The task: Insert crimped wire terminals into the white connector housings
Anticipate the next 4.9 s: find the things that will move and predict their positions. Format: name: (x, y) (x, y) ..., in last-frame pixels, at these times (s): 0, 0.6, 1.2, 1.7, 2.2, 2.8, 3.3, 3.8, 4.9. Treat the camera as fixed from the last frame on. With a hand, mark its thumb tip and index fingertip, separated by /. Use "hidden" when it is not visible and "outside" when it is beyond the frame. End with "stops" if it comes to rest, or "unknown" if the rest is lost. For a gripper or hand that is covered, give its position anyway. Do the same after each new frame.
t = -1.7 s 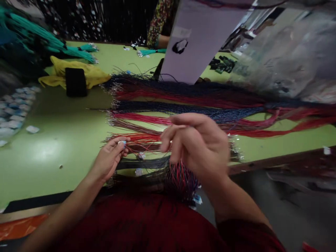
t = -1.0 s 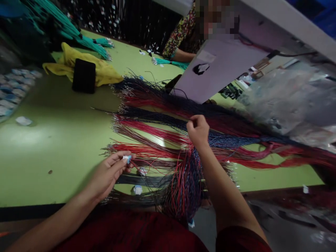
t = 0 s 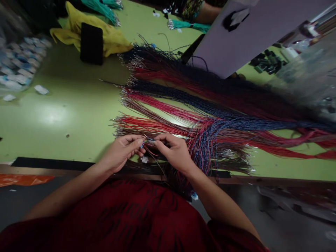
white and blue connector housing with wires: (142, 145) (144, 141) (147, 138) (145, 140) (142, 142) (144, 140) (145, 140) (144, 141) (145, 144)
right hand: (154, 140)/(153, 142) (155, 141)/(154, 143) (159, 143)/(159, 147) (156, 142)/(158, 146) (155, 141)/(156, 144) (155, 142)/(156, 145) (155, 142)/(156, 147) (155, 144)/(155, 148) (150, 142)/(150, 147)

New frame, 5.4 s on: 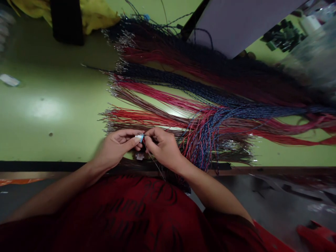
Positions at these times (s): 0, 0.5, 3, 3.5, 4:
white and blue connector housing with wires: (140, 138) (140, 138) hidden hidden (140, 146)

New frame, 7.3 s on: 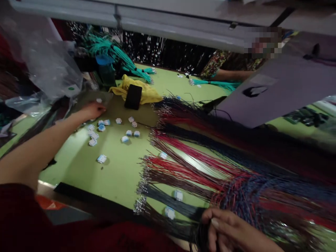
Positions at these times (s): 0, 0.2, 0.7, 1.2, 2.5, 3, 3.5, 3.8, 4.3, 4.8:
pile of white and blue connector housings: hidden (106, 129) (106, 127) (111, 132) (114, 147) stops
handful of white and blue connector housings: hidden hidden hidden hidden hidden (95, 160) (120, 193) (143, 222) (144, 218) (145, 225)
black wire with crimped terminal: hidden hidden hidden hidden hidden (185, 242) (186, 244) outside (171, 225) (171, 227)
clear plastic bag: (87, 104) (85, 105) (85, 105) (87, 100) (78, 120) stops
left hand: (110, 109)/(108, 108) (103, 113)/(104, 111) (96, 119)/(98, 118) (110, 99)/(109, 95) (103, 168)/(99, 146) (103, 165)/(100, 152) unknown

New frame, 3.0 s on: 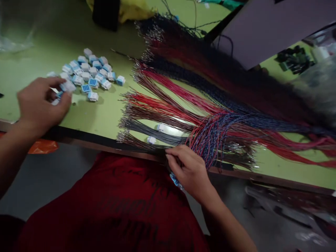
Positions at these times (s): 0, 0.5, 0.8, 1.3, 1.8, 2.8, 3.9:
handful of white and blue connector housings: (63, 90) (102, 120) (128, 141) (130, 140) (131, 143) (133, 143) (135, 142)
black wire with crimped terminal: (167, 152) (167, 154) (144, 157) (156, 140) (156, 142) (155, 147) (152, 150)
right hand: (168, 154)/(164, 155) (169, 152)/(167, 155) (149, 163)/(146, 154) (158, 140)/(155, 140) (159, 142)/(155, 142) (158, 147)/(153, 147) (156, 150)/(153, 153)

